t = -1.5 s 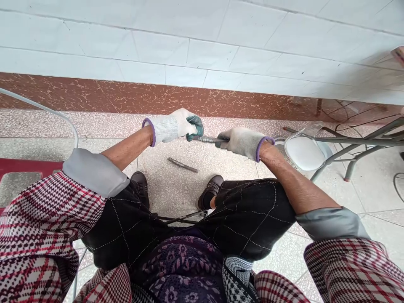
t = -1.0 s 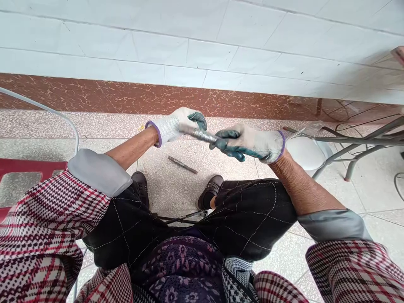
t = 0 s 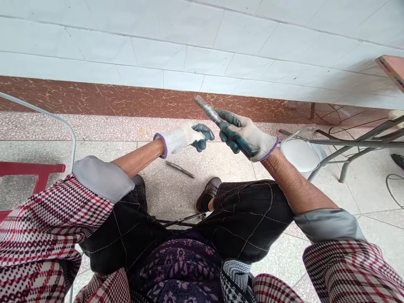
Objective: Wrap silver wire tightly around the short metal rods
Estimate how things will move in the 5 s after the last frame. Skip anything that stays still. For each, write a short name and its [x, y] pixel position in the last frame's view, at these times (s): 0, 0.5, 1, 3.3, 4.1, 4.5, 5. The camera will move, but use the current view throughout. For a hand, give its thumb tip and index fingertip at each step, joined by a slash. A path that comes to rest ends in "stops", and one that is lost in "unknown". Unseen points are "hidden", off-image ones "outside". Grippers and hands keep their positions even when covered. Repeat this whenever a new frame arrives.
metal rod wrapped with silver wire: [223, 125] [222, 128] [252, 100] [224, 128] [207, 161] [224, 127] [221, 133]
short dark metal rod: [181, 169] [178, 174] [177, 176] [173, 177] [173, 177] [173, 177] [176, 178]
left hand: [204, 141]/[213, 139] [197, 141]/[205, 142] [189, 110]/[194, 111] [205, 144]/[208, 145] [201, 152]/[205, 149] [203, 141]/[209, 142] [212, 131]/[213, 126]
right hand: [216, 123]/[211, 115] [219, 129]/[217, 135] [252, 96]/[243, 95] [215, 132]/[214, 126] [206, 162]/[210, 158] [215, 127]/[217, 134] [211, 137]/[219, 143]

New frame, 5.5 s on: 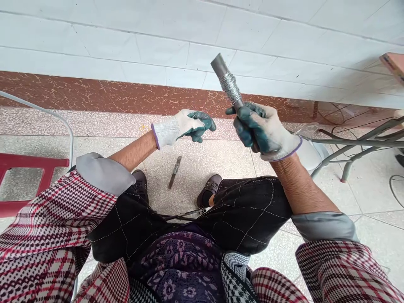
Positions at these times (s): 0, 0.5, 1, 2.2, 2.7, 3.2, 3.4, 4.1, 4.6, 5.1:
metal rod wrapped with silver wire: [237, 102] [230, 120] [219, 135] [201, 136] [203, 129] [205, 125] [207, 105] [197, 142] [208, 112] [200, 140]
short dark metal rod: [175, 173] [169, 170] [174, 171] [168, 169] [168, 169] [162, 150] [156, 150] stops
left hand: [207, 126]/[211, 128] [200, 139]/[207, 136] [196, 139]/[203, 135] [177, 123]/[183, 124] [184, 125]/[187, 126] [188, 121]/[190, 123] [194, 121]/[198, 122] [184, 135]/[189, 134] [192, 125]/[197, 124] [182, 128]/[187, 127]
right hand: [235, 112]/[229, 119] [221, 128]/[226, 130] [219, 142]/[221, 143] [200, 140]/[198, 138] unknown

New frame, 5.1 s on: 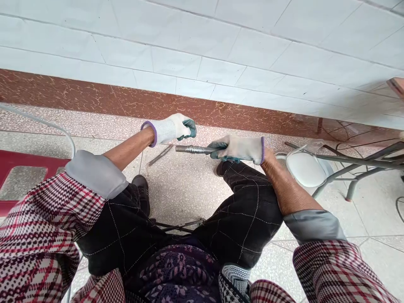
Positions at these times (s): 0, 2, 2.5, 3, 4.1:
metal rod wrapped with silver wire: [207, 151] hidden [216, 126] [212, 123] hidden
short dark metal rod: [161, 155] [164, 152] [172, 152] stops
left hand: [189, 137]/[195, 136] [190, 135]/[194, 135] [197, 136]/[202, 135] [202, 136]/[209, 131] unknown

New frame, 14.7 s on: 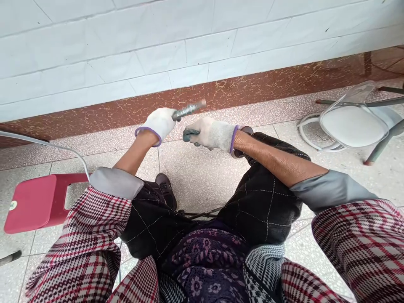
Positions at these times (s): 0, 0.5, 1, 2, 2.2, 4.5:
metal rod wrapped with silver wire: [176, 116] [178, 126] [181, 136] hidden hidden [188, 93]
short dark metal rod: [197, 148] [201, 149] [208, 147] stops
right hand: [189, 136]/[189, 140] [199, 124]/[195, 127] [197, 125]/[196, 128] [204, 122]/[200, 125] [200, 120]/[196, 122] [203, 102]/[199, 97]

